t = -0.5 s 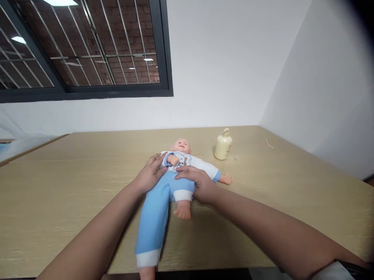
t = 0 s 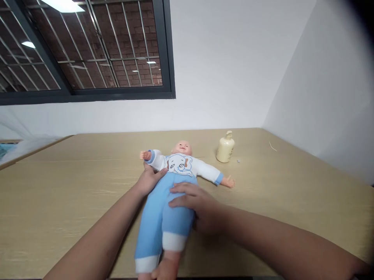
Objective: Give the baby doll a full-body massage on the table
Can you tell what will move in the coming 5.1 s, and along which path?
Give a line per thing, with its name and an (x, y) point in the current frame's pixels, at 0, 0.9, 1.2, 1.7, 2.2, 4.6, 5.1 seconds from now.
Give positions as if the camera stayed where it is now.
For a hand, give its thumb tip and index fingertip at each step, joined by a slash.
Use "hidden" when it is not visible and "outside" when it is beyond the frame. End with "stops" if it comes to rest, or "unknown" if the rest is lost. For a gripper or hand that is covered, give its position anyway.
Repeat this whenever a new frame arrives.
right hand: (192, 217)/(171, 206) (191, 202)/(175, 197) (190, 188)/(177, 183) (189, 197)/(175, 187) (190, 241)/(166, 223) (189, 179)/(184, 170) (190, 176)/(189, 171)

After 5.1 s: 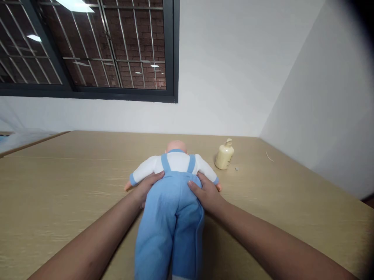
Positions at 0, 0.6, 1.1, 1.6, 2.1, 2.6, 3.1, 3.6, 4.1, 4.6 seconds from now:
baby doll in blue overalls: (176, 191) (177, 192) (178, 193) (181, 202) (181, 203) stops
left hand: (166, 171)/(171, 172) (167, 173)/(157, 185) (178, 187)/(176, 178) (178, 189)/(176, 193) (179, 190)/(179, 187) (180, 187)/(181, 175) (183, 187)/(181, 185) (183, 188)/(183, 184) (184, 189)/(182, 177) (183, 188)/(181, 172)
right hand: (189, 181)/(189, 176) (193, 178)/(195, 180) (180, 198)/(178, 183) (185, 196)/(186, 199) (184, 193)/(182, 187) (188, 187)/(183, 178) (187, 187)/(185, 187) (187, 188)/(184, 184) (187, 189)/(183, 175) (186, 189)/(184, 172)

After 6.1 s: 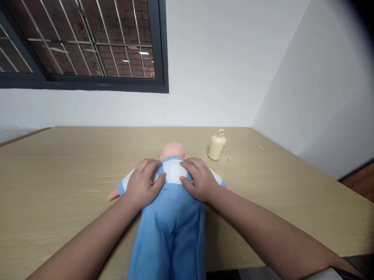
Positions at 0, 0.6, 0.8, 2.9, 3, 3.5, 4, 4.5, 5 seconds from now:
baby doll in blue overalls: (174, 197) (173, 190) (172, 187) (221, 220) (222, 222) (230, 231) (230, 235) (233, 238) (232, 238)
left hand: (165, 173)/(163, 165) (164, 174)/(158, 186) (167, 175)/(163, 173) unknown
right hand: (182, 178)/(181, 165) (180, 182)/(189, 159) (181, 178)/(189, 159) (174, 192)/(164, 198) (174, 193)/(163, 200) (177, 196)/(168, 195) (174, 192)/(169, 195) (175, 191)/(170, 194) (183, 193)/(169, 191)

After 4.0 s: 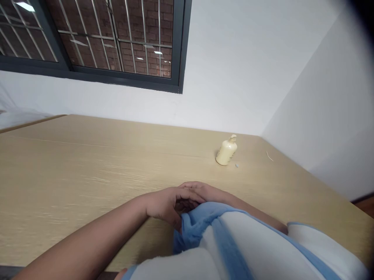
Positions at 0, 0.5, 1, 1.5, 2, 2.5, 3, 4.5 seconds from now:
left hand: (182, 241)/(206, 204) (184, 242)/(207, 204) (186, 233)/(205, 201) (188, 234)/(208, 201) (188, 233)/(208, 207) (185, 232)/(204, 203) (185, 232)/(204, 203) (186, 231)/(199, 179)
right hand: (183, 191)/(176, 193) (183, 191)/(177, 193) (192, 193)/(177, 190) (190, 196)/(176, 189) (193, 196)/(177, 190) (194, 195)/(178, 190) (194, 194)/(178, 190) (186, 180)/(178, 198)

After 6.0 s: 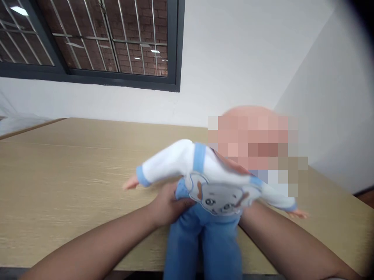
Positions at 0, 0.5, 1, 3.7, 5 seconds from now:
baby doll in blue overalls: (214, 204) (189, 174) (186, 177) (181, 190) (181, 190)
left hand: (195, 197)/(199, 189) (178, 169)/(181, 168) (177, 169)/(175, 173) (184, 143)/(183, 142) (181, 146)/(180, 142)

